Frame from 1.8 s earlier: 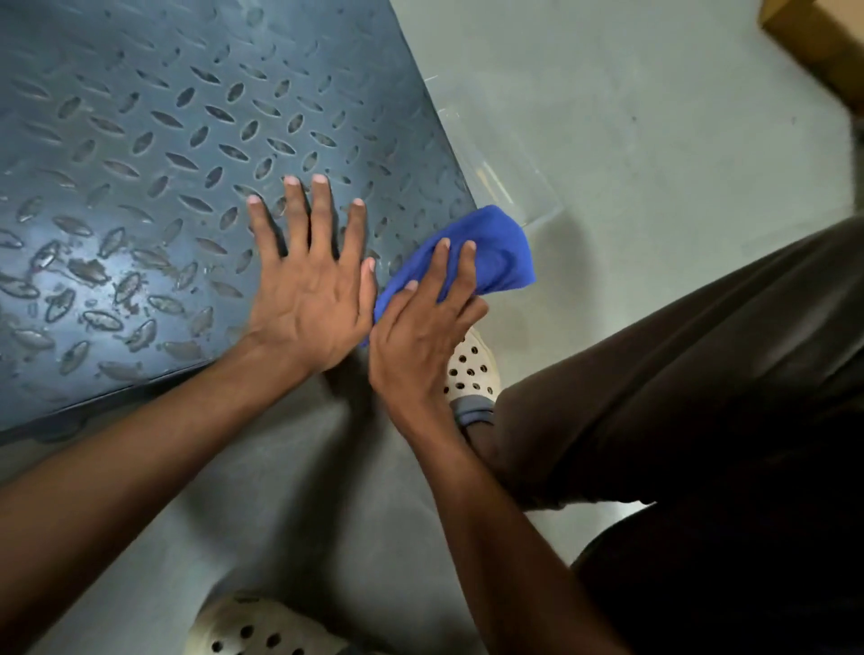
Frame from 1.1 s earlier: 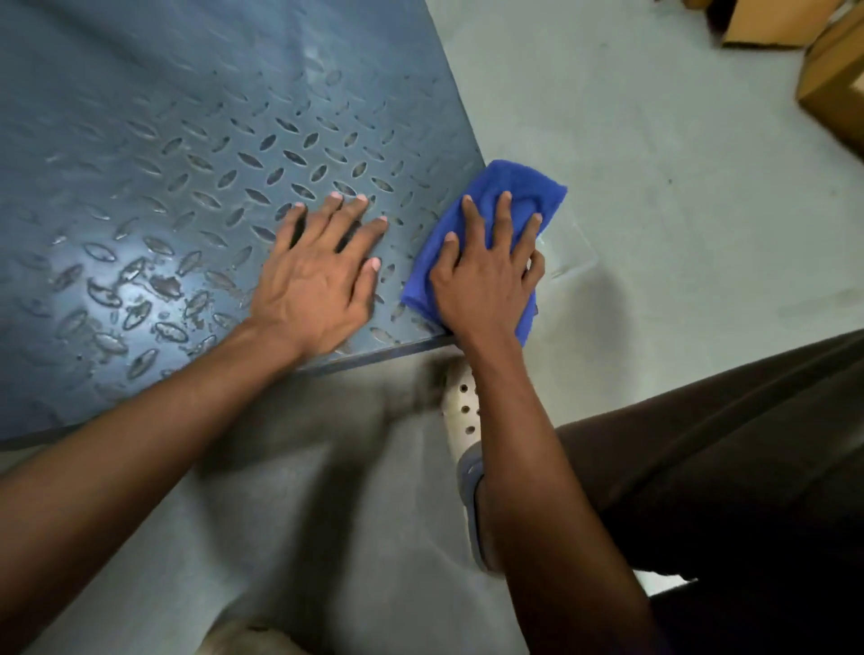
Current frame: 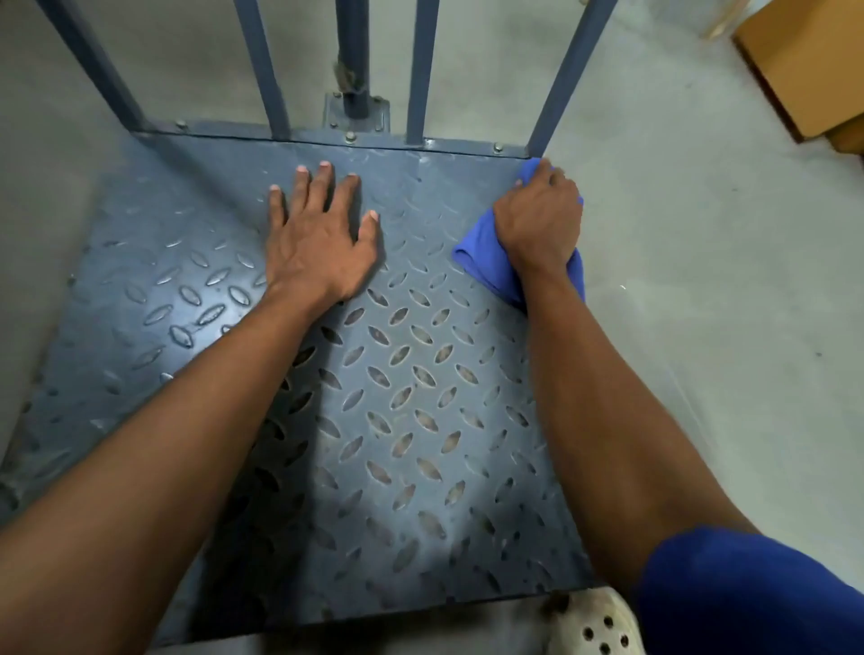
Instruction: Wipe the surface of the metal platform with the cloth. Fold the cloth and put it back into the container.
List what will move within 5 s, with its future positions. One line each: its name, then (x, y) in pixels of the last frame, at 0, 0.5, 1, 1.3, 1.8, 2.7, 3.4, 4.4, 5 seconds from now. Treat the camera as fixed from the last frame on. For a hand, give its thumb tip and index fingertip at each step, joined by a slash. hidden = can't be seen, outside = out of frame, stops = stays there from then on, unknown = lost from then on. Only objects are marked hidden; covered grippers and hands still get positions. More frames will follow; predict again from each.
blue cloth: (521, 243) (513, 234) (311, 221) (286, 217) (178, 242) (223, 350) (246, 376) (231, 342) (195, 335)
left hand: (376, 206)/(349, 164) (344, 211)/(318, 164) (191, 217)/(152, 173) (146, 227)/(111, 182) (63, 250)/(99, 247) (187, 313)/(154, 327) (210, 435)/(188, 417) (148, 372)/(135, 342) (231, 377)/(215, 370)
right hand: (528, 184)/(552, 164) (513, 173)/(517, 161) (278, 162)/(278, 144) (245, 165)/(244, 168) (74, 166)/(86, 151) (268, 369)/(300, 307) (293, 424)/(276, 317) (326, 315)/(287, 283) (251, 337)/(263, 298)

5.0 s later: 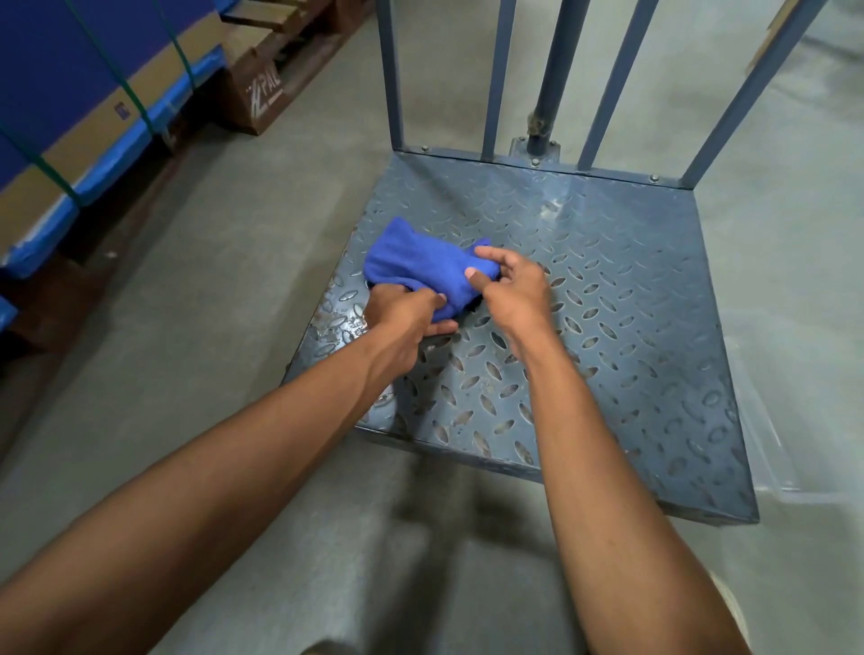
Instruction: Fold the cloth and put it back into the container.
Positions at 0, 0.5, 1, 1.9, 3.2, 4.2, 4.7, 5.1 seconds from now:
blue cloth: (429, 266) (434, 262) (427, 264) (422, 273) (491, 309) (571, 332) (607, 328) (688, 316)
left hand: (442, 299)/(434, 292) (438, 297)/(439, 291) (439, 296)/(432, 298) (424, 302)/(417, 263) (485, 357)/(475, 317) (493, 356)/(550, 321) (535, 342)/(579, 320) (604, 314)/(670, 306)
right hand: (463, 272)/(471, 252) (467, 275)/(477, 253) (450, 258)/(468, 292) (447, 289)/(442, 264) (500, 278)/(483, 254) (634, 387)/(584, 354) (675, 380)/(625, 349) (740, 384)/(707, 346)

